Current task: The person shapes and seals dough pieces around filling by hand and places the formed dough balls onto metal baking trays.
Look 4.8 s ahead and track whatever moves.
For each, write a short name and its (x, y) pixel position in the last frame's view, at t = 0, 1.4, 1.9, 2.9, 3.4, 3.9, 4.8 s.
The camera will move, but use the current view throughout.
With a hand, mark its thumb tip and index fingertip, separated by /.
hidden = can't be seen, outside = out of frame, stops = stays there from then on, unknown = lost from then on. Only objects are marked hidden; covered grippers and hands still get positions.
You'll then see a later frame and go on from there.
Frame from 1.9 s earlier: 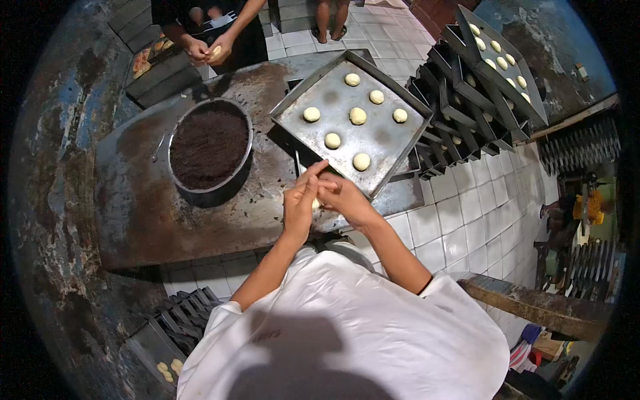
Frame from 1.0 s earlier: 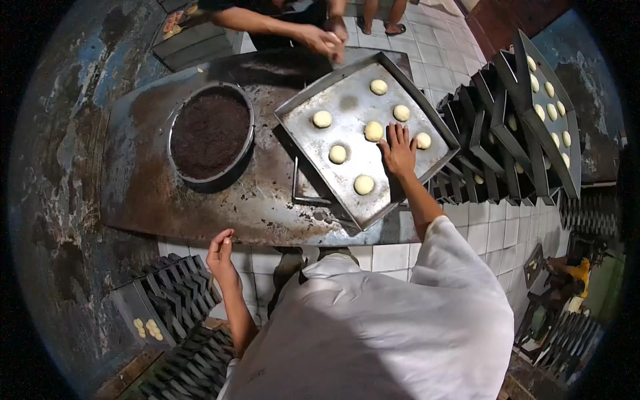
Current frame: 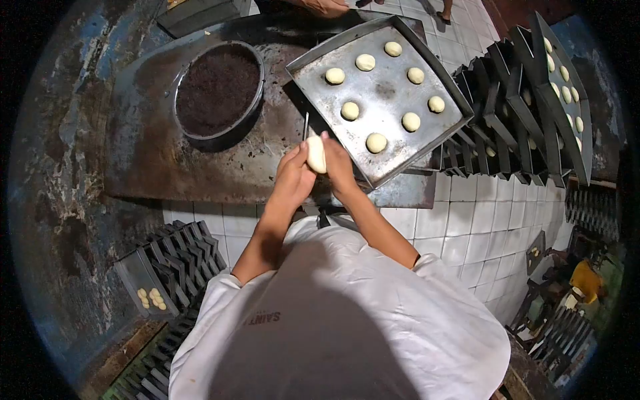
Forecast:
pale dough ball: (316, 154) (186, 159) (253, 156) (271, 183) (216, 213) (177, 237) (214, 195)
metal spoon: hidden (214, 146) (324, 177) hidden hidden hidden hidden
left hand: (303, 142)/(316, 139) (173, 155)/(181, 148) (225, 143)/(246, 136) (269, 181)/(260, 163) (203, 211)/(210, 194) (158, 224)/(174, 215) (201, 173)/(212, 177)
right hand: (324, 137)/(314, 146) (203, 147)/(204, 146) (329, 186)/(329, 186) (289, 206)/(282, 178) (222, 209)/(225, 189) (182, 221)/(185, 214) (211, 206)/(211, 189)

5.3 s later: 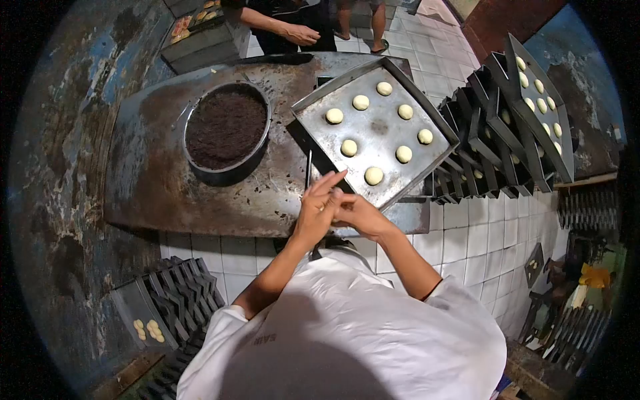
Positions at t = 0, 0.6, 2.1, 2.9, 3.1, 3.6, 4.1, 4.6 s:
pale dough ball: (403, 154) hidden (376, 194) (542, 97) (543, 98) hidden hidden hidden
pale dough ball: (323, 162) (378, 130) (446, 168) (562, 109) (559, 109) stops
square metal baking tray: (376, 132) (376, 132) (422, 160) (555, 105) (551, 104) (547, 99) stops
metal spoon: hidden hidden hidden (367, 213) (367, 213) (367, 213) (367, 213) (318, 189)
pale dough ball: hidden hidden hidden (407, 160) (407, 160) (405, 158) (418, 176) (351, 208)
left hand: (339, 192)/(351, 193) (238, 247)/(243, 242) (275, 207)/(280, 209) (305, 222)/(308, 222) (302, 231)/(304, 231) (309, 250)/(312, 247) (382, 201)/(377, 188) (338, 200)/(346, 193)
right hand: (330, 209)/(325, 200) (382, 120)/(384, 117) (449, 307)/(446, 305) (569, 160)/(566, 158) (571, 159)/(566, 155) (409, 162)/(411, 155) (421, 177)/(418, 175) (365, 191)/(354, 203)

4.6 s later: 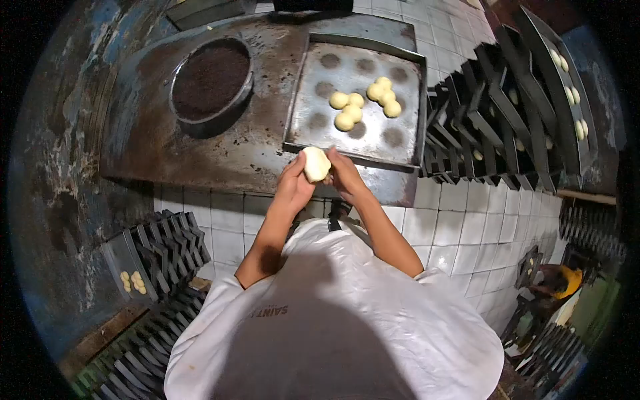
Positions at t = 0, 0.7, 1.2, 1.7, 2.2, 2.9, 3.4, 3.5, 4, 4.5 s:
metal spoon: (290, 142) (221, 103) (198, 115) (308, 171) hidden hidden hidden hidden (342, 176) (342, 176)
pale dough ball: (316, 164) (199, 162) (191, 147) (259, 144) (307, 160) (265, 154) (223, 143) (225, 148) (213, 147) (219, 151)
left hand: (301, 154)/(312, 148) (174, 154)/(191, 149) (171, 144)/(177, 140) (227, 134)/(246, 128) (291, 156)/(300, 151) (230, 165)/(250, 138) (189, 143)/(202, 124) (181, 150)/(202, 136) (176, 144)/(192, 129) (184, 152)/(201, 141)
right hand: (332, 147)/(320, 160) (236, 105)/(229, 99) (207, 113)/(208, 111) (320, 176)/(320, 176) (314, 164)/(306, 149) (276, 178)/(272, 153) (211, 169)/(212, 148) (213, 159)/(213, 140) (195, 167)/(192, 147) (191, 162)/(198, 148)

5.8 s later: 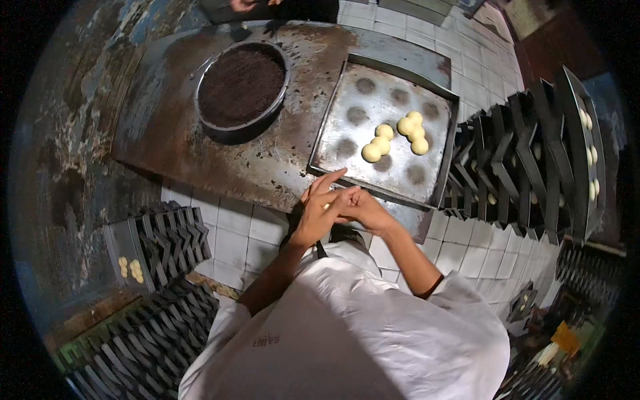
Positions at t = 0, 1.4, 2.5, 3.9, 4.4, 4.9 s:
metal spoon: (363, 208) (363, 208) (346, 195) (328, 179) (355, 205) hidden
pale dough ball: (328, 205) (345, 148) stops
pale dough ball: (414, 119) (403, 100) (264, 186) (287, 167) (332, 197) (322, 201)
left hand: (344, 194)/(350, 192) (292, 192)/(295, 186) (252, 170)/(261, 170) (270, 153)/(283, 149) (303, 177)/(328, 175) (317, 211)/(318, 185)
right hand: (336, 202)/(329, 196) (413, 100)/(407, 100) (357, 201)/(357, 195) (329, 193)/(331, 197) (369, 209)/(370, 205) (328, 216)/(330, 184)

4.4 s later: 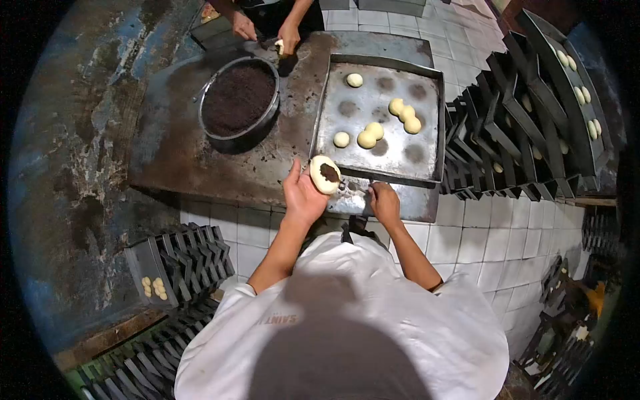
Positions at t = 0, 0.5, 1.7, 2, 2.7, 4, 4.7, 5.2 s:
metal spoon: (358, 190) hidden (376, 197) stops
pale dough ball: (325, 174) (320, 174) (257, 171) (263, 158) (282, 158) hidden (413, 155) (413, 155)
pale dough ball: (366, 139) (366, 139) (366, 139) (366, 139) (366, 139) (366, 139) (368, 139) (386, 147)
left hand: (296, 160)/(319, 156) (312, 189)/(311, 166) (186, 173)/(204, 168) (204, 168)/(212, 158) (238, 152)/(246, 154) (279, 205)/(280, 202) (284, 191)/(287, 188) (379, 170)/(372, 129)
right hand: (370, 190)/(370, 186) (322, 191)/(318, 159) (218, 172)/(221, 160) (209, 179)/(214, 164) (237, 178)/(241, 161) (405, 130)/(424, 120) (359, 147)/(358, 144) (397, 133)/(389, 125)

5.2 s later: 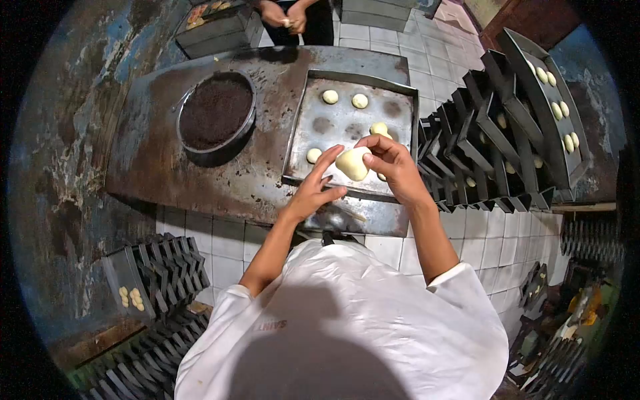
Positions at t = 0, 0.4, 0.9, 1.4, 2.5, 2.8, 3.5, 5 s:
metal spoon: (351, 213) (351, 213) (351, 213) (351, 213) (229, 137) (214, 144) (320, 197) hidden
pale dough ball: (355, 168) (313, 179) (285, 189) (305, 196) (193, 186) (200, 169) (286, 177) (215, 173)
pale dough ball: (354, 157) (356, 122) (346, 133) stops
left hand: (347, 191)/(342, 150) (312, 181)/(307, 169) (274, 188)/(277, 184) (294, 184)/(305, 180) (172, 182)/(182, 177) (177, 166)/(186, 160) (252, 160)/(279, 158) (191, 172)/(206, 160)
right hand: (365, 156)/(358, 148) (369, 109)/(360, 103) (287, 173)/(288, 176) (309, 175)/(308, 184) (224, 135)/(231, 129) (205, 141)/(208, 140) (326, 194)/(329, 194) (209, 189)/(209, 169)

